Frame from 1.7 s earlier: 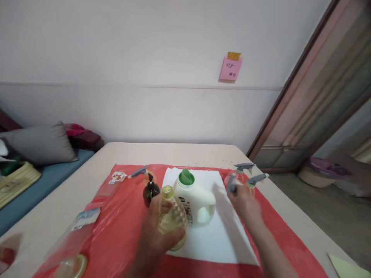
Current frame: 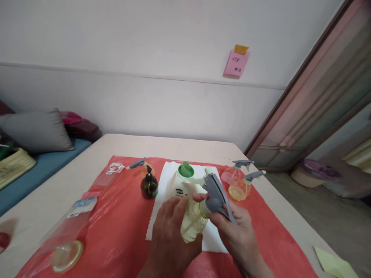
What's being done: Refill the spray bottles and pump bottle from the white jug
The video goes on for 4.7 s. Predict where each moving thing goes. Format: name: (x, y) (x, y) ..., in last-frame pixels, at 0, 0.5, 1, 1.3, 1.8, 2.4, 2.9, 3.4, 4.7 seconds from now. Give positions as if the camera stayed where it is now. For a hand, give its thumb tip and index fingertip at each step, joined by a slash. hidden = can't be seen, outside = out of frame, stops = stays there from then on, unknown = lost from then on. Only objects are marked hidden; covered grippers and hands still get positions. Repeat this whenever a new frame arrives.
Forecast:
yellow ribbed spray bottle: (194, 221) (195, 220) (210, 224) (217, 226) (215, 217) (211, 218) (210, 215) (229, 228) (136, 206)
grey trigger spray head: (214, 195) (211, 191) (248, 183) (254, 182) (260, 184) (254, 185) (247, 183) (268, 188) (177, 182)
left hand: (188, 227)/(192, 199) (198, 224)/(191, 196) (204, 224)/(189, 197) (197, 208)/(206, 211) (213, 239)/(190, 202) (211, 232)/(187, 201) (210, 232)/(199, 212) (199, 215)/(205, 203) unknown
right hand: (210, 215)/(201, 199) (209, 207)/(199, 196) (239, 196)/(231, 192) (248, 196)/(243, 188) (255, 194)/(246, 181) (247, 194)/(240, 182) (246, 194)/(232, 186) (268, 201)/(254, 196) (162, 196)/(160, 187)

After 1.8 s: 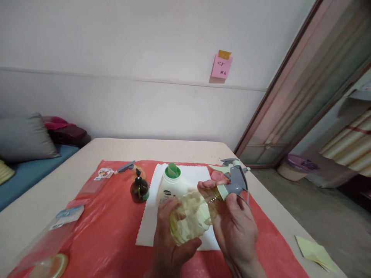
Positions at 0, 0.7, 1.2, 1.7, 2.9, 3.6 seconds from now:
yellow ribbed spray bottle: (195, 215) (192, 216) (192, 214) (210, 225) (119, 210) (121, 209)
grey trigger spray head: (235, 181) (230, 182) (224, 180) (242, 184) (159, 184) (115, 191)
left hand: (195, 237)/(175, 202) (193, 230)/(173, 202) (194, 231)/(181, 211) (182, 215)/(191, 202) unknown
right hand: (231, 190)/(224, 178) (225, 190)/(220, 180) (224, 191)/(213, 184) (243, 195)/(232, 192) (144, 199)/(144, 190) (169, 226)/(168, 209)

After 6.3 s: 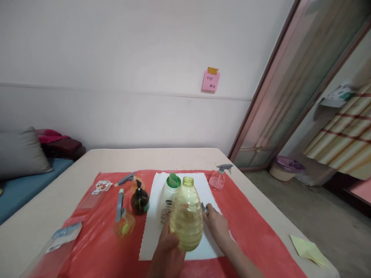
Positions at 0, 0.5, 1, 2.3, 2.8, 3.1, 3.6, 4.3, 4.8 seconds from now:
yellow ribbed spray bottle: (187, 216) (204, 219) (204, 190) (189, 165) (191, 166) (213, 195) (182, 221) (206, 237) (204, 237)
grey trigger spray head: (204, 208) (204, 211) (204, 214) (204, 214) (204, 214) (204, 214) (204, 214) (278, 168) (221, 207)
left hand: (179, 226)/(186, 205) (214, 254)/(196, 210) (179, 215)/(178, 214) (179, 215)/(181, 217) (180, 217)/(182, 218) (190, 219)/(190, 219) (193, 227)/(174, 203) (204, 253)/(196, 219) (201, 250)/(196, 218)
right hand: (203, 207)/(208, 210) (219, 234)/(206, 211) (210, 196)/(213, 178) (188, 171)/(185, 147) (190, 172)/(189, 149) (216, 204)/(225, 187) (213, 211)/(209, 207) (276, 178)/(280, 172) (219, 221)/(218, 206)

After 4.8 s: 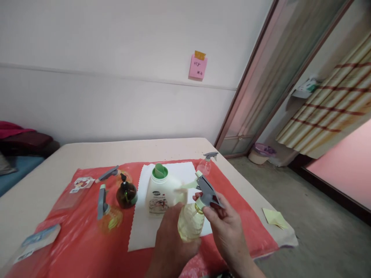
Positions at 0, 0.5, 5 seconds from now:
yellow ribbed spray bottle: (191, 221) (192, 220) (141, 176)
grey trigger spray head: (206, 192) (211, 197) (139, 160)
pink spray bottle: (203, 167) (203, 167) (204, 227)
grey trigger spray head: (210, 155) (210, 155) (282, 154)
left hand: (188, 233)/(183, 204) (185, 224)/(180, 205) (186, 223)/(209, 228)
right hand: (204, 206)/(203, 192) (200, 216)/(200, 199) (292, 154)/(273, 151)

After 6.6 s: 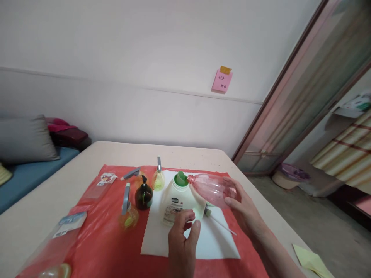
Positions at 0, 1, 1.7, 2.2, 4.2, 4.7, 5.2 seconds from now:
pink spray bottle: (214, 190) (206, 168) (196, 164) (200, 165) hidden (164, 209) (161, 210)
grey trigger spray head: (207, 211) (207, 211) (207, 211) (207, 211) (207, 211) (204, 207) (201, 191)
white jug with green spout: (182, 201) (182, 201) (182, 201) (182, 201) (199, 171) stops
left hand: (197, 218)/(196, 215) (188, 214)/(189, 215) (186, 214)/(188, 215) (189, 216)/(191, 216) unknown
right hand: (223, 196)/(223, 179) (209, 172)/(208, 150) (198, 165)/(194, 142) (202, 166)/(201, 145) (206, 169)/(207, 171) (208, 214)/(206, 212) (202, 199)/(201, 195)

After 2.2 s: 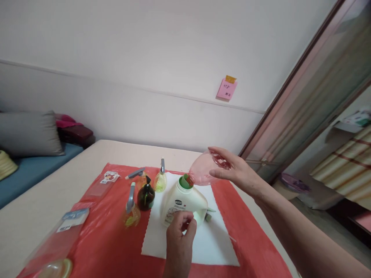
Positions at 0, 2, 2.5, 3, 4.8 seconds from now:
pink spray bottle: (206, 168) hidden (166, 211) (163, 212) hidden
grey trigger spray head: (208, 215) (208, 215) (205, 211) (203, 195) hidden
white jug with green spout: (185, 202) (202, 175) stops
right hand: (209, 169)/(208, 149) (209, 173)/(209, 175) (209, 219)/(207, 216) (204, 203)/(203, 198) (162, 214)/(157, 203)

